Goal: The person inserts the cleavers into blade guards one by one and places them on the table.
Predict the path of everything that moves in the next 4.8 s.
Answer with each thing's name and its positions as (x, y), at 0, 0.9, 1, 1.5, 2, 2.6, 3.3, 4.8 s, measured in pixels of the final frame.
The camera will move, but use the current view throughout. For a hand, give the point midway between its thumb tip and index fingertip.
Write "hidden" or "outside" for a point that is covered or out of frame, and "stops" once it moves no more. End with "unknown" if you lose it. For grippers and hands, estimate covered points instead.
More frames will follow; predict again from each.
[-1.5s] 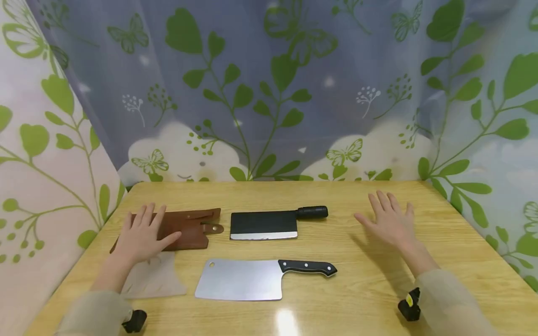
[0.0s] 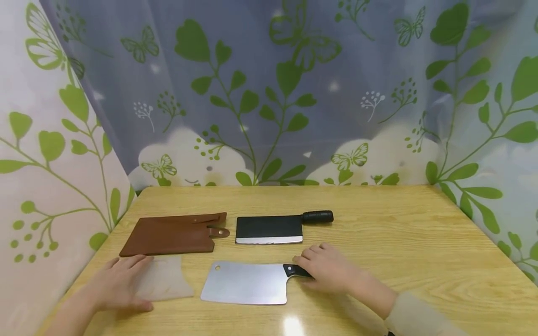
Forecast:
silver cleaver with riveted black handle: (263, 282) (273, 273) (275, 270) (289, 259) (299, 244) (302, 234) (304, 240) (310, 263)
translucent white plastic blade guard: (157, 279) (160, 283) (159, 283) (160, 272) (192, 258) (219, 255) (222, 259) (225, 267)
left hand: (160, 276) (163, 278) (162, 278) (163, 267) (194, 254) (221, 251) (224, 253) (227, 259)
right hand: (297, 267) (306, 258) (307, 256) (319, 245) (331, 234) (335, 231) (334, 233) (338, 246)

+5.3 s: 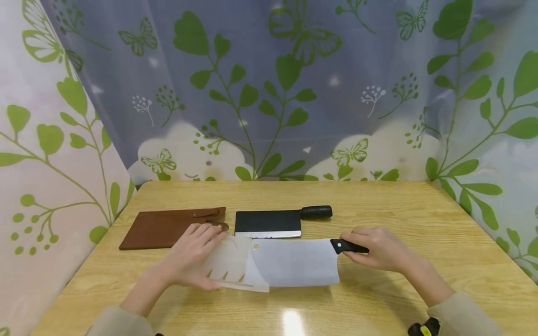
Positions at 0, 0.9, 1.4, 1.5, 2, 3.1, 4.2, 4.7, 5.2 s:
silver cleaver with riveted black handle: (309, 260) (296, 261) (295, 264) (295, 263) (293, 267) (294, 274) (284, 275) (276, 274) (269, 272)
translucent white plastic blade guard: (227, 262) (232, 264) (230, 268) (231, 267) (227, 270) (227, 273) (236, 274) (252, 276) (253, 274)
left hand: (228, 255) (232, 256) (230, 260) (230, 260) (228, 263) (226, 264) (237, 263) (250, 265) (252, 264)
right hand: (338, 242) (326, 244) (326, 245) (327, 244) (327, 250) (325, 257) (316, 259) (308, 261) (302, 259)

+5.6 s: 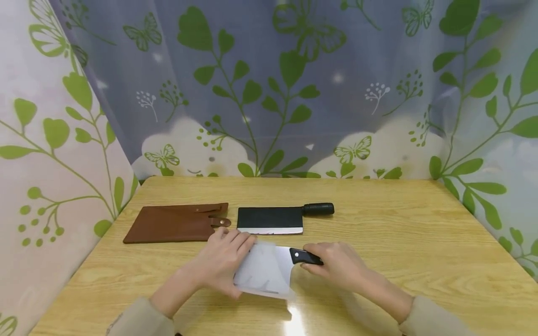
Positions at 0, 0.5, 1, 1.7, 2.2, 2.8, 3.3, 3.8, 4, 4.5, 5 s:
silver cleaver with riveted black handle: (268, 267) (245, 266) (229, 268) (228, 272) stops
translucent white plastic blade guard: (251, 269) (228, 267) (214, 270) (212, 274) stops
brown leather sheath: (175, 223) (175, 223) (175, 223) (175, 223) (175, 223) (175, 223) (175, 223) (185, 223) stops
left hand: (251, 259) (230, 258) (219, 264) (219, 268) (210, 239) (194, 219) stops
right hand: (301, 256) (290, 252) (276, 252) (275, 256) (296, 235) (317, 211) (314, 205) (311, 209) (311, 209) (306, 211) (313, 218)

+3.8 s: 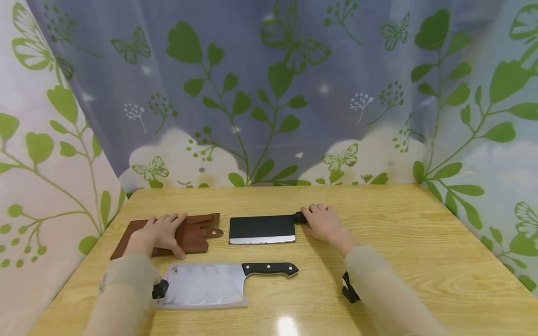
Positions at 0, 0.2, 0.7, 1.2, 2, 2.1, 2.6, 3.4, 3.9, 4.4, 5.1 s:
black cleaver: (272, 228) (272, 227) (273, 229) (277, 231) (293, 223) (295, 223) (298, 224) (292, 235) (285, 236) (290, 237) (291, 236)
brown leather sheath: (177, 233) (178, 233) (178, 234) (176, 237) (180, 232) (183, 231) (202, 234) (217, 236) (225, 237) (235, 239) (240, 240)
left hand: (191, 231) (191, 233) (190, 234) (188, 233) (196, 225) (200, 224) (218, 226) (230, 230) (237, 233) (245, 235) (251, 236)
right hand: (303, 216) (302, 216) (298, 218) (305, 225) (323, 219) (325, 219) (327, 220) (321, 224) (313, 224) (309, 223) (304, 224)

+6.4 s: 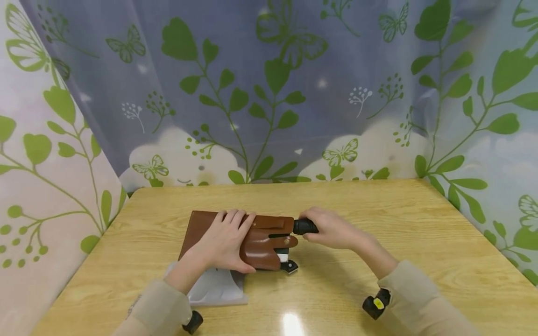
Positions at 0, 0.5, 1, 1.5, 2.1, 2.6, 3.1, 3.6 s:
black cleaver: (300, 226) (305, 226) (304, 224) (305, 222) (306, 221) (306, 219) (298, 224) (281, 213)
brown leather sheath: (243, 240) (247, 241) (245, 240) (247, 239) (245, 239) (246, 237) (239, 239) (226, 228)
left hand: (257, 237) (260, 238) (260, 237) (261, 236) (260, 236) (261, 236) (254, 235) (241, 226)
right hand: (300, 225) (298, 224) (297, 224) (296, 221) (298, 221) (294, 219) (290, 224) (276, 213)

